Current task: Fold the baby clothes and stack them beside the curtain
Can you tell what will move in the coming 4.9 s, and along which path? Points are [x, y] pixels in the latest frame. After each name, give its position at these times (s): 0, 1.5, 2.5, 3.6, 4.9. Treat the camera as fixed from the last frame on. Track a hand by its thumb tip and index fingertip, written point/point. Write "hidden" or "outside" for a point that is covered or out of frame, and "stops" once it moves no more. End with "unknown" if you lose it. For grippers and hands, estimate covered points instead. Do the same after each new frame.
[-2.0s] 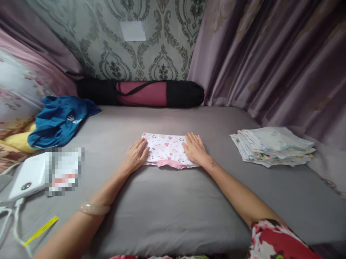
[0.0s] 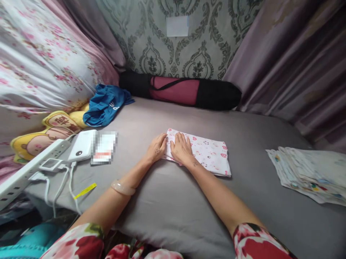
left hand: [166, 139]/[170, 136] [187, 146]/[190, 138] [185, 145]/[184, 138] [187, 152]/[187, 142] [173, 143]/[165, 145]
right hand: [171, 142]/[176, 134] [192, 145]/[193, 136] [198, 148]/[200, 140] [203, 154]/[206, 144] [221, 157]/[227, 164]

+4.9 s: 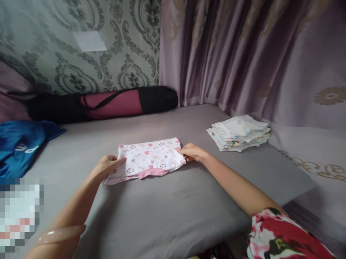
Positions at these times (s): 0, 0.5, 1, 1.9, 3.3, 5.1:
white baby garment with pink print and trim: [148, 159] [151, 154] [212, 129] [252, 118] hidden hidden
blue Pepsi T-shirt: [23, 145] [23, 145] [23, 145] [23, 145] [23, 145] outside
right hand: [175, 151]/[181, 155] [178, 151]/[180, 153] [238, 127]/[238, 117] [276, 110]/[269, 109] unknown

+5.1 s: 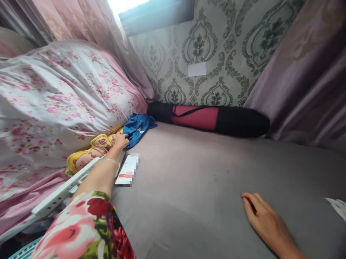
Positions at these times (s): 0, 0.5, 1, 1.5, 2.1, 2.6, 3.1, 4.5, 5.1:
blue Pepsi T-shirt: [137, 127] [139, 127] [153, 132] [191, 151] [223, 192] [263, 195] [256, 220] [248, 208] [247, 208]
left hand: [131, 138]/[132, 139] [128, 129]/[128, 125] [158, 123]/[159, 117] [194, 136]/[202, 123] [229, 167]/[244, 142] [240, 157]/[240, 154] [265, 192]/[267, 191] [227, 180]/[224, 178] [229, 170]/[225, 169]
right hand: [244, 201]/[242, 198] [244, 201]/[242, 199] [245, 200]/[242, 199] [229, 172]/[224, 165] [220, 165]/[211, 151] outside [288, 192]/[276, 179] [291, 186]/[286, 185] [286, 189]/[281, 192]

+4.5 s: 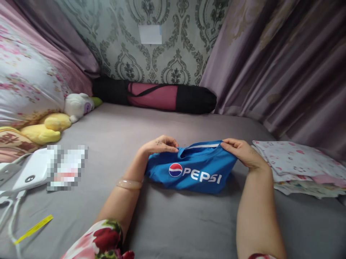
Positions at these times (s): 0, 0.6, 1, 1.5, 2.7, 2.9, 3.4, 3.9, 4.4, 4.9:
blue Pepsi T-shirt: [190, 170] [190, 170] [189, 169] [187, 162] [183, 124] [193, 111] [184, 130] [190, 123] [192, 126] [189, 120]
left hand: [179, 151]/[178, 150] [181, 143]/[180, 143] [181, 144]/[181, 144] [169, 131]/[165, 135] [144, 41]/[144, 44] [154, 44]/[152, 48] [165, 43]/[157, 54] [168, 52]/[161, 63] [162, 54]/[157, 62] [113, 46]/[119, 36]
right hand: [220, 146]/[219, 146] [219, 148]/[217, 151] [218, 148]/[217, 151] [216, 139]/[212, 140] [261, 60]/[249, 59] [255, 60]/[246, 58] [237, 70]/[235, 77] [248, 67]/[236, 77] [246, 55]/[241, 67] [300, 57]/[275, 53]

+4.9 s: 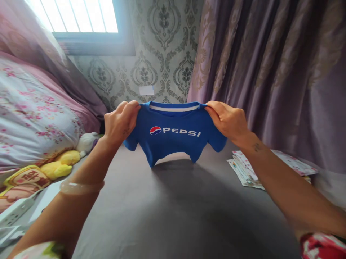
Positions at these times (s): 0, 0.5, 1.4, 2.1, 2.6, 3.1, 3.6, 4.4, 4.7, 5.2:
blue Pepsi T-shirt: [174, 137] [171, 180] [170, 205] [170, 188] [170, 186] [169, 188] [173, 187] [174, 188] [171, 185] [169, 185]
left hand: [137, 110]/[138, 104] [113, 104]/[115, 104] [155, 155]/[153, 159] [156, 149]/[155, 150] [160, 146]/[158, 148] [158, 149]/[156, 148] [187, 157]/[188, 154] [190, 159]/[187, 153] [157, 147]/[157, 147] [158, 147]/[158, 149]
right hand: [207, 108]/[204, 105] [215, 109]/[211, 107] [184, 156]/[184, 157] [180, 149]/[180, 149] [178, 147]/[178, 147] [186, 143]/[189, 151] [197, 153]/[198, 153] [203, 154]/[202, 154] [193, 146]/[192, 148] [179, 148]/[179, 148]

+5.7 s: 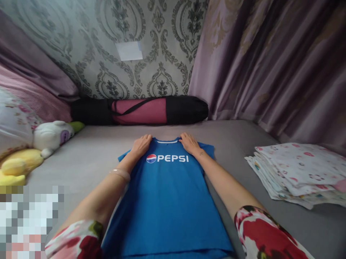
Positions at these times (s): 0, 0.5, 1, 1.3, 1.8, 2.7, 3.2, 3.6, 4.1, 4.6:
left hand: [149, 140]/[150, 141] [188, 154]/[190, 148] [200, 159]/[193, 148] [149, 144]/[149, 141] [127, 144]/[127, 155] [126, 153]/[133, 148] [117, 150]/[122, 147] [119, 145]/[121, 143] [117, 153]/[117, 148] [113, 206]/[119, 191]
right hand: [180, 139]/[180, 139] [205, 148]/[210, 149] [208, 146]/[210, 145] [207, 147]/[209, 144] [147, 147]/[145, 143] [143, 152]/[146, 144] [137, 155]/[143, 145] [137, 155]/[143, 145] [137, 155]/[142, 144] [178, 236]/[169, 205]

